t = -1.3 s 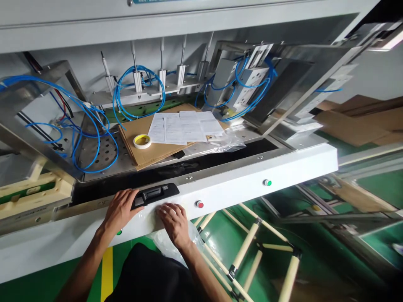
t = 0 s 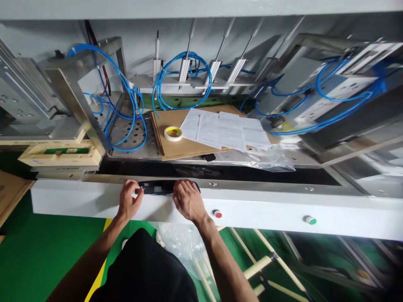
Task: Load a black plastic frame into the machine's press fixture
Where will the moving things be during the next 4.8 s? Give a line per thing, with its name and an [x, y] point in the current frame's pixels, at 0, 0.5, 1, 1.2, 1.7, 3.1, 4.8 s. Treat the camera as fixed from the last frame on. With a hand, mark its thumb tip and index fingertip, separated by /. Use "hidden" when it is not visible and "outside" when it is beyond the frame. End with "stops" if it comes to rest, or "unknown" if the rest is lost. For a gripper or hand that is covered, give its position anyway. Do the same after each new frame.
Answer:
left hand: [139, 187]/[139, 193] [137, 185]/[134, 179] [160, 190]/[163, 178] [159, 192]/[163, 179] [158, 193]/[163, 180] [157, 193]/[162, 182] [160, 181]/[160, 179]
right hand: [175, 190]/[172, 191] [173, 182]/[172, 185] [199, 176]/[195, 175] [210, 185]/[210, 179] [210, 191]/[203, 187] [165, 191]/[161, 182] [165, 181]/[166, 174]

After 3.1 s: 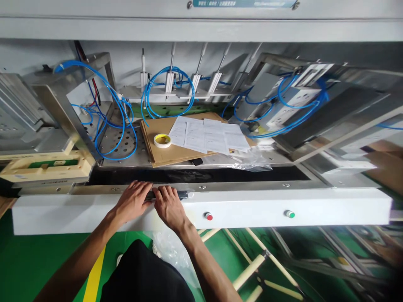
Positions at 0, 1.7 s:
left hand: [149, 199]/[153, 188] [151, 187]/[151, 185]
right hand: [156, 197]/[152, 188] [156, 186]/[157, 179]

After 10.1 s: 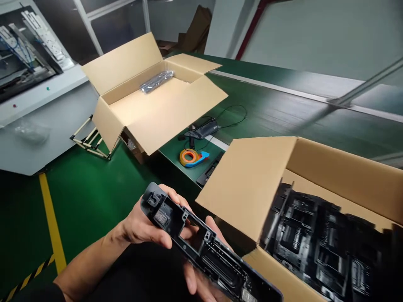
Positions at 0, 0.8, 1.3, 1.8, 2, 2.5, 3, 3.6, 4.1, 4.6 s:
black plastic frame: [207, 249] [25, 180] [48, 157] [35, 148] [38, 151] outside outside outside outside outside
left hand: [170, 251]/[175, 201] [12, 201]/[35, 172] [28, 157]/[41, 156] [21, 152]/[30, 157] [27, 157]/[36, 161] [17, 161]/[20, 163] unknown

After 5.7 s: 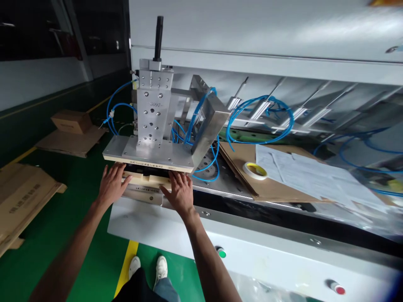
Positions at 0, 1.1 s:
left hand: [129, 175]/[125, 164] [123, 191]/[120, 182]
right hand: [161, 184]/[168, 170] [171, 206]/[173, 195]

